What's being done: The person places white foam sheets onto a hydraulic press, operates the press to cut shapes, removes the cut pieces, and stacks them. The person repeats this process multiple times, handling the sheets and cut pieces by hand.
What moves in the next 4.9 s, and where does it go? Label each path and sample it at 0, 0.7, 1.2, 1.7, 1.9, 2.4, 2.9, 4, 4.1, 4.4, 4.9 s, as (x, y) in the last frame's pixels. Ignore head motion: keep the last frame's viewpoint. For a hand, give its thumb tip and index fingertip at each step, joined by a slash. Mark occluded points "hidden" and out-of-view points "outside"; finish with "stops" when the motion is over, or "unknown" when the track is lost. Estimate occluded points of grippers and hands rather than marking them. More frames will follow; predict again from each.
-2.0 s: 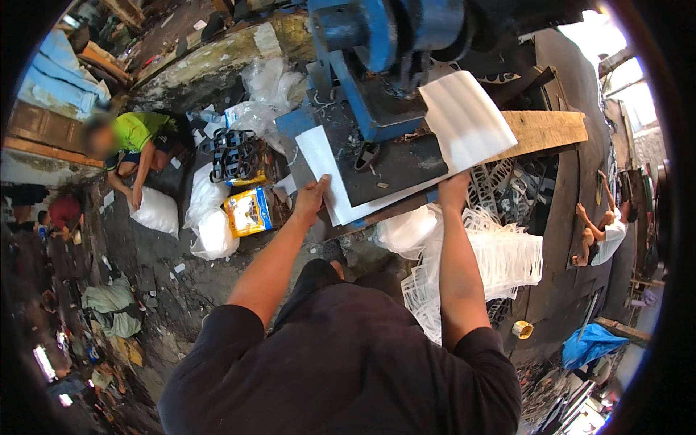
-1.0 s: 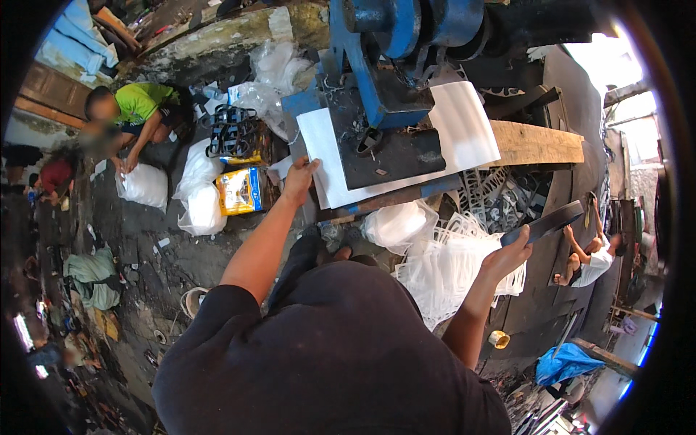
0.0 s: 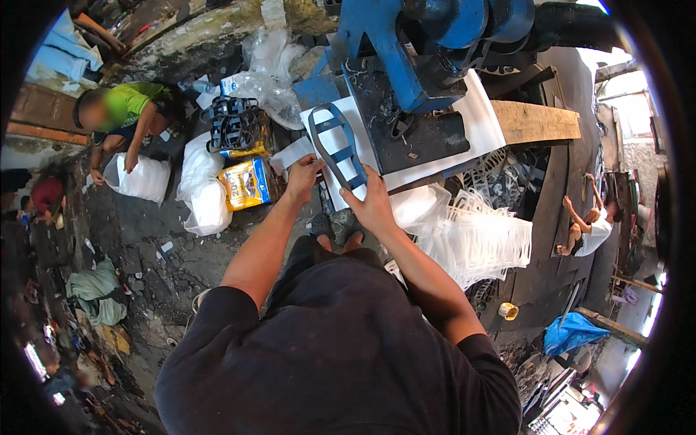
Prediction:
white foam sheet: (419, 172) (419, 172) (419, 172) (419, 172) (419, 172) (445, 163) (478, 134) (469, 140) (466, 144) (465, 137) (492, 154)
blue sole-shaped cutting die: (338, 147) (339, 144) (345, 146) (346, 150) (346, 163) (436, 190) (525, 124) (526, 117) stops
left hand: (323, 159)/(325, 161) (324, 162)/(327, 159) (326, 163)/(330, 161) (327, 163)/(329, 164) (324, 163)/(328, 165) (328, 164)/(329, 161) (329, 171)/(319, 164) (322, 178)/(316, 173) (329, 179)/(326, 172) (329, 181)/(326, 175) (341, 209)/(334, 205)
right hand: (346, 193)/(365, 166) (341, 185)/(364, 162) (347, 186)/(370, 165) (350, 190)/(371, 168) (355, 206)/(375, 181) (434, 238)/(459, 216) (514, 142)/(528, 143) (472, 110)/(477, 99) (472, 102)/(477, 94) (471, 99)/(475, 92) (499, 121)/(500, 119)

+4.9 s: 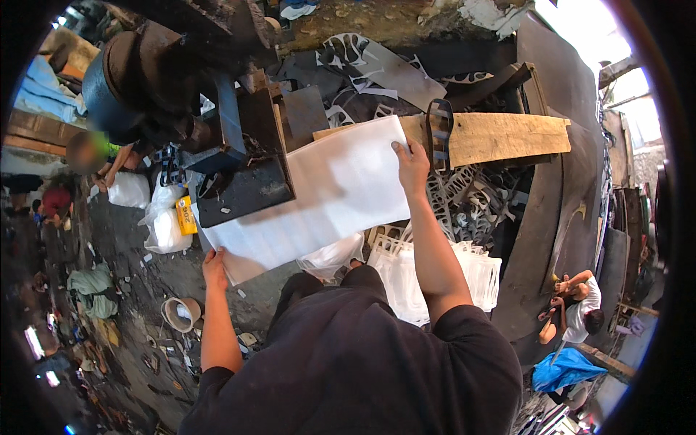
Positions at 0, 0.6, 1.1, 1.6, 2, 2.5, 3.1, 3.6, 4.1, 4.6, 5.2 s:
white foam sheet: (321, 201) (399, 240) (446, 231) (419, 214) (401, 199) (399, 198) (330, 209) (404, 215) (364, 246) (367, 280) (288, 286)
left hand: (222, 248)/(221, 243) (378, 178)/(383, 142) (426, 185)/(439, 170) (400, 203)/(403, 188) (362, 216)/(380, 193) (338, 240)/(351, 220) (262, 217)/(268, 205) (273, 200)/(294, 175) (274, 232)/(270, 210) (338, 260)/(294, 199) (213, 281)/(216, 274)
right hand: (396, 144)/(404, 141) (432, 169)/(431, 150) (452, 192)/(461, 180) (433, 200)/(446, 175) (445, 208)/(440, 191) (470, 167)/(471, 160) (587, 149)/(581, 139) (473, 105)/(458, 91) (418, 108)/(416, 90) (384, 186)/(385, 158) (397, 216)/(401, 193)

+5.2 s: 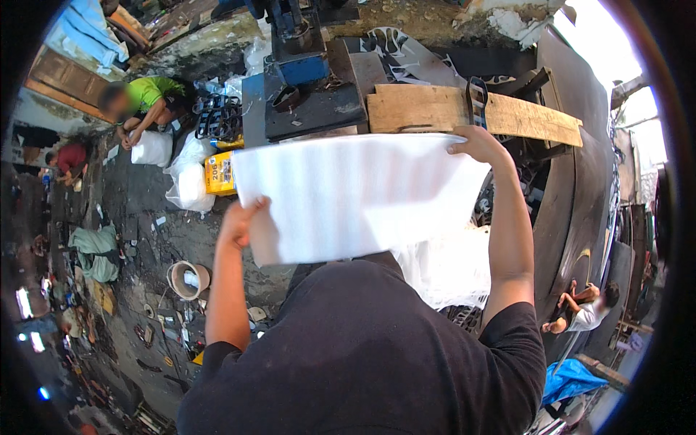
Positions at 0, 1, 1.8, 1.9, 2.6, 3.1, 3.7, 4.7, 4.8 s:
white foam sheet: (353, 196) (382, 118) (332, 147) (328, 148) (321, 147) (323, 144) (395, 115) (388, 99) (390, 100)
blue sole-shaped cutting die: (476, 104) (476, 101) (283, 128) (278, 131) (276, 127) (281, 135) (308, 159) hidden hidden
left hand: (262, 196)/(262, 195) (262, 136)/(266, 139) (260, 135)/(264, 136) (259, 135)/(263, 136) (262, 133)/(268, 133) (262, 130)/(267, 131) (281, 117)/(286, 116) (288, 94)/(296, 85) (288, 94)/(296, 85)
right hand: (451, 152)/(453, 136) (470, 121)/(491, 116) (259, 165)/(272, 154) (251, 170)/(264, 161) (264, 153)/(273, 148) (285, 162)/(300, 158) (370, 141)/(368, 145) (302, 164)/(317, 156) (303, 165)/(317, 155)

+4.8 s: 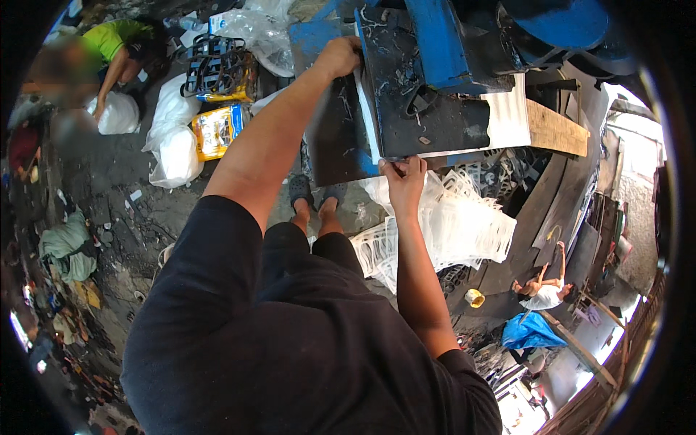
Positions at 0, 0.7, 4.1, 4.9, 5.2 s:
white foam sheet: (502, 125) (503, 127) (607, 191) (499, 108) (483, 135)
blue sole-shaped cutting die: hidden (389, 152) hidden hidden (368, 152)
left hand: (356, 58)/(366, 47) (354, 46)/(353, 35) (594, 196)/(617, 181) (401, 134)/(395, 118) (384, 154)/(363, 129)
right hand: (383, 165)/(402, 156) (386, 163)/(403, 154) (649, 163)/(654, 161) (445, 130)/(438, 132) (429, 155)/(422, 159)

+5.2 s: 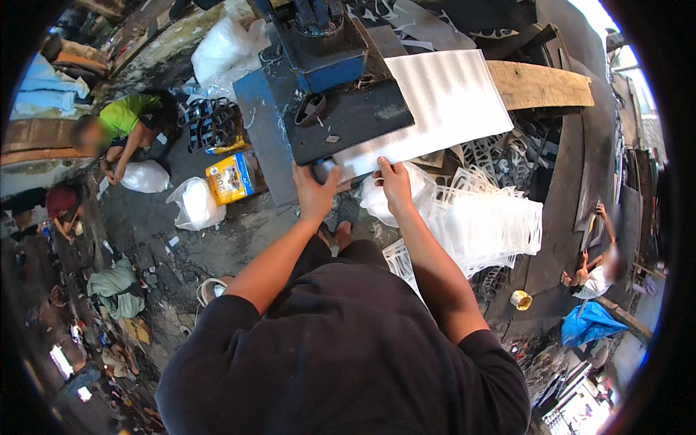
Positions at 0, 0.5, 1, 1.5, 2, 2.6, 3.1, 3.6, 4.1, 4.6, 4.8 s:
white foam sheet: (430, 114) (421, 99) (431, 100) (412, 105) (412, 105) (366, 155) (361, 159) (354, 161) (357, 159) (427, 98) (427, 89)
blue sole-shaped cutting die: (323, 170) (284, 145) (257, 151) (278, 137) (283, 149) (304, 190) (285, 148) (291, 135) (296, 136) (307, 148) (307, 148)
left hand: (330, 166)/(306, 150) (281, 147)/(280, 153) (239, 151)/(265, 150) (241, 137)/(266, 136) (257, 151)/(266, 144) (280, 131)/(284, 131) (278, 146)/(282, 146) (278, 150)/(282, 147) (280, 147)/(283, 145) (290, 128)/(295, 125) (290, 127)/(292, 124)
right hand: (380, 155)/(378, 161) (347, 160)/(346, 161) (346, 158)/(342, 166) (269, 152)/(284, 143) (273, 171)/(288, 157) (302, 243)/(319, 190) (273, 196)/(302, 158) (281, 176)/(305, 144) (297, 181)/(327, 160) (370, 149)/(366, 151) (366, 153)/(361, 153)

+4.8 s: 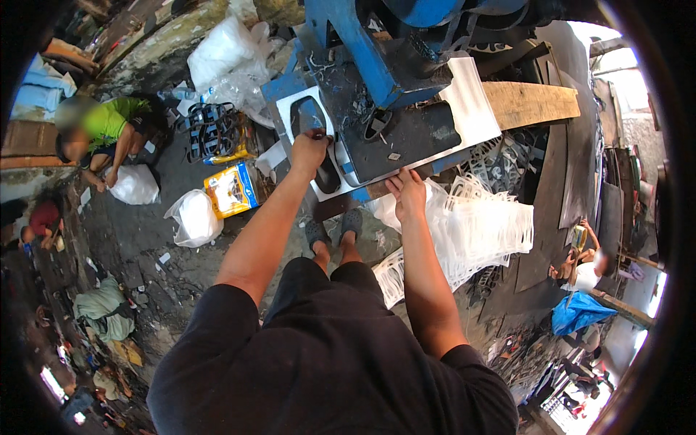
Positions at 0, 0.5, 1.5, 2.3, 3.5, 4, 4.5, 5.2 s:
white foam sheet: (468, 114) (468, 123) (468, 97) (470, 86) (530, 125) stops
long dark press lever: hidden hidden hidden hidden (517, 132) (477, 62) outside hidden
left hand: (325, 138)/(326, 135) (311, 91)/(311, 86) (316, 94)/(327, 115) (308, 79)/(330, 89) (558, 213)/(551, 199) unknown
right hand: (403, 169)/(398, 168) (360, 184)/(360, 178) (399, 168)/(395, 167) (410, 157)/(405, 151) (525, 209)/(558, 214) unknown

